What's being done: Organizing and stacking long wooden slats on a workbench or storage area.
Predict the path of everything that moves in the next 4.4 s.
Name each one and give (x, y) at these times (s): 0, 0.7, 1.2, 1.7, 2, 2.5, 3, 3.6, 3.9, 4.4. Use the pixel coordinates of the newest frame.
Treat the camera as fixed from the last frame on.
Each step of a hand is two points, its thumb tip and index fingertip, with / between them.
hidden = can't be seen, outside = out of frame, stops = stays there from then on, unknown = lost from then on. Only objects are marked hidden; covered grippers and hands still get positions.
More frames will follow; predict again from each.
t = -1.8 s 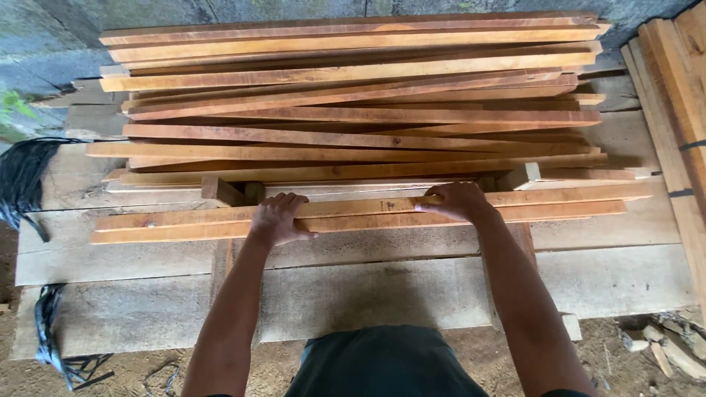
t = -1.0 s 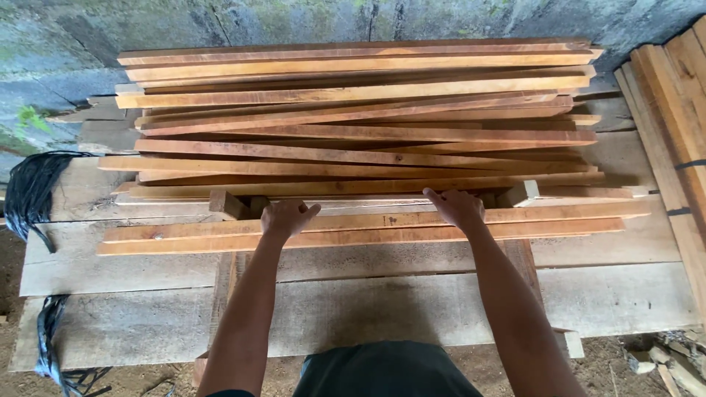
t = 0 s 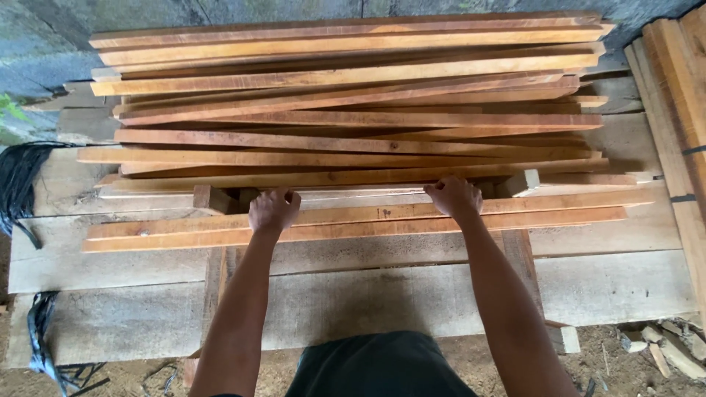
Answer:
wooden slat with dark knot: (355, 144) (355, 144) (355, 144) (358, 148) (360, 157) (359, 159) (366, 162) (370, 200) (370, 242) (366, 244)
left hand: (294, 197)/(289, 202) (291, 197)/(287, 205) (288, 174)/(288, 178) (289, 155)/(285, 137) (295, 165)/(290, 152) (291, 170)/(285, 157) (279, 163)/(273, 156) (286, 207)/(267, 194) (289, 251)/(278, 237) (290, 252)/(280, 236)
right hand: (426, 190)/(435, 195) (426, 191)/(432, 191) (420, 173)/(424, 170) (424, 159)/(430, 145) (420, 163)/(431, 148) (426, 168)/(437, 157) (440, 170)/(452, 151) (447, 198)/(458, 180) (439, 237)/(446, 222) (433, 242)/(436, 227)

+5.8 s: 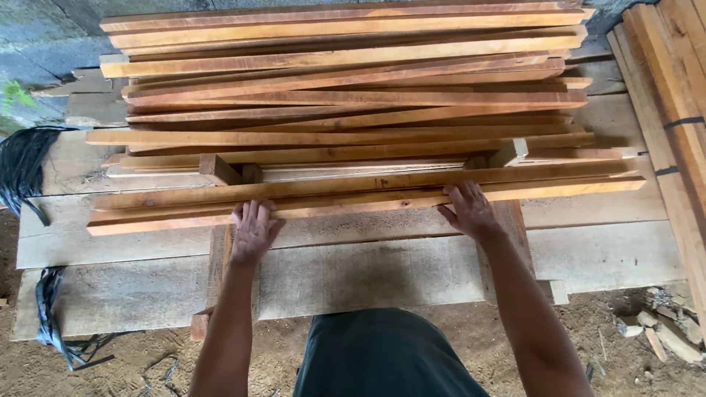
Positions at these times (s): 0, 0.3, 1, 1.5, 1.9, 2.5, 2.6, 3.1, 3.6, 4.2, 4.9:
left hand: (287, 219)/(272, 208) (289, 212)/(275, 197) (309, 212)/(290, 184) (301, 218)/(295, 187) (306, 218)/(297, 185) (343, 220)/(333, 188) (345, 217)/(333, 187) (328, 181)/(319, 192) (333, 175)/(325, 184) (315, 151)/(314, 149) (302, 103)/(292, 93)
right hand: (439, 206)/(446, 191) (437, 202)/(444, 182) (426, 206)/(435, 177) (437, 215)/(436, 179) (425, 213)/(427, 180) (391, 215)/(396, 186) (389, 213)/(397, 185) (386, 177)/(399, 193) (391, 173)/(400, 183) (411, 138)/(413, 136) (411, 93)/(419, 76)

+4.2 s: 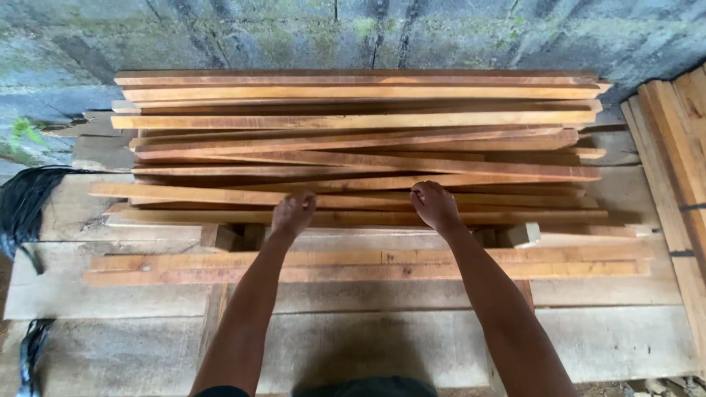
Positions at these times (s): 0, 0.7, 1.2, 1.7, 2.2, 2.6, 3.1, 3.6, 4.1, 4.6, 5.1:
reddish wooden slat: (351, 142) (354, 140) (355, 150) (367, 171) (348, 216) (351, 266) (346, 286) stops
left hand: (314, 202)/(313, 199) (303, 155)/(294, 144) (297, 167)/(292, 150) (293, 169)/(287, 158) (302, 217)/(281, 199) (297, 267)/(275, 247) (301, 290)/(285, 274) (281, 291)/(275, 279) (281, 287)/(274, 276) (272, 286)/(268, 285) (274, 286)/(270, 280)
right hand: (412, 195)/(414, 192) (414, 150)/(422, 135) (417, 162)/(424, 144) (434, 173)/(443, 169) (421, 222)/(443, 201) (422, 265)/(441, 243) (405, 289)/(420, 271) (422, 287)/(428, 277) stops

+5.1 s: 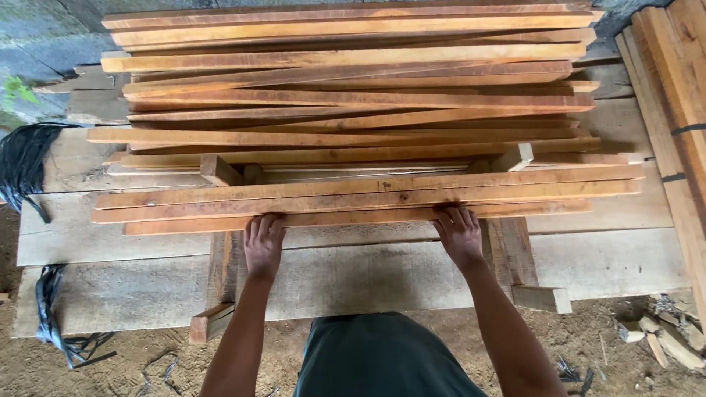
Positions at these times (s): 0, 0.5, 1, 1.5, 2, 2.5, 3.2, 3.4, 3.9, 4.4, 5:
light orange wooden slat: (338, 139) (338, 139) (338, 139) (338, 139) (338, 139) (338, 139) (346, 136) (341, 129) (340, 118) (342, 122) (355, 146)
left hand: (286, 227)/(283, 221) (301, 226)/(291, 217) (317, 196)/(307, 180) (311, 180)/(298, 191) (305, 177)/(299, 193) (307, 164)/(303, 163) (293, 150)/(287, 134) (291, 145)/(282, 132) (285, 130)/(272, 120) (281, 134)/(273, 124) (286, 164)/(268, 143)
right hand: (428, 218)/(434, 212) (426, 217)/(437, 195) (422, 211)/(428, 174) (423, 203)/(433, 180) (419, 170)/(440, 189) (420, 155)/(427, 151) (415, 149)/(426, 138) (411, 144)/(428, 134) (422, 128)/(434, 121) (428, 132)/(430, 121) (450, 154)/(461, 132)

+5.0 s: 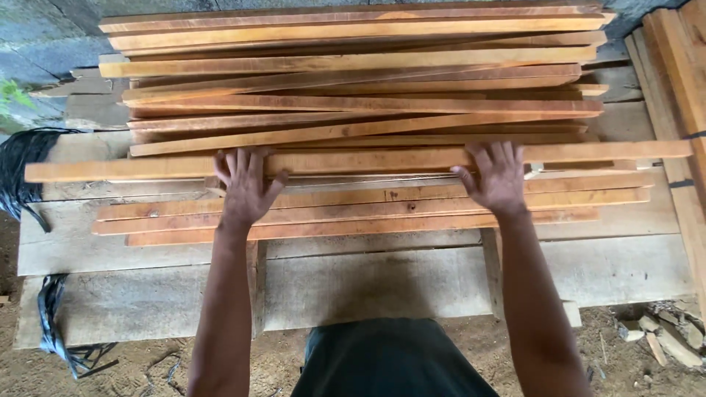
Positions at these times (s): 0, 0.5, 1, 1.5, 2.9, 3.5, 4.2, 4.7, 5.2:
light orange wooden slat: (360, 161) (356, 234) (362, 234) stops
left hand: (289, 177)/(270, 155) (298, 243)/(279, 231) (297, 245)/(290, 230) (283, 243)/(279, 232) (305, 234)/(289, 192) (327, 228)/(323, 187) (336, 186)/(324, 202) (329, 184)/(324, 202) (316, 166)/(306, 176)
right hand: (455, 167)/(467, 145) (444, 233)/(453, 215) (443, 234)/(453, 223) (444, 230)/(452, 219) (439, 231)/(445, 179) (405, 239)/(412, 180) (402, 180)/(422, 198) (408, 177)/(421, 193) (414, 173)/(421, 173)

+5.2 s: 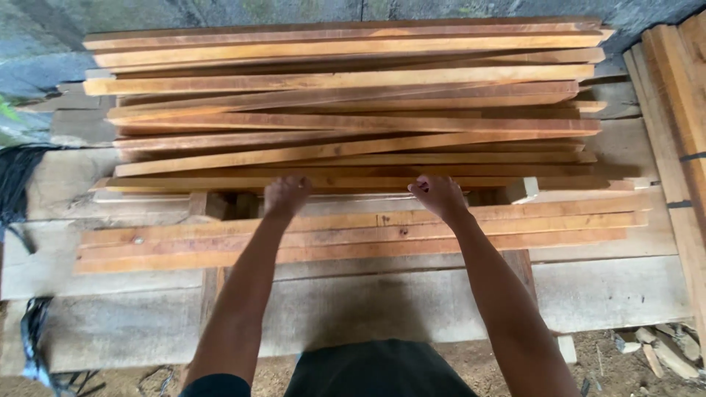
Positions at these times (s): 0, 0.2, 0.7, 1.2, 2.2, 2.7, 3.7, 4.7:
reddish-brown wooden slat: (356, 122) (356, 122) (352, 114) (362, 136) (324, 172) (337, 218) (364, 271) (366, 264)
dull brown wooden slat: (342, 95) (342, 95) (342, 95) (337, 106) (331, 133) stops
left hand: (311, 180)/(301, 189) (285, 162)/(285, 161) (290, 139)/(277, 125) (282, 147)/(275, 113) (237, 177)/(235, 144) (256, 208)/(243, 186) (285, 271)/(278, 252) (296, 265)/(287, 248)
right hand: (411, 188)/(418, 187) (416, 173)/(420, 170) (411, 137)/(420, 117) (421, 155)/(425, 135) (429, 184)/(446, 162) (442, 215)/(470, 189) (435, 269)/(447, 252) (437, 259)/(445, 239)

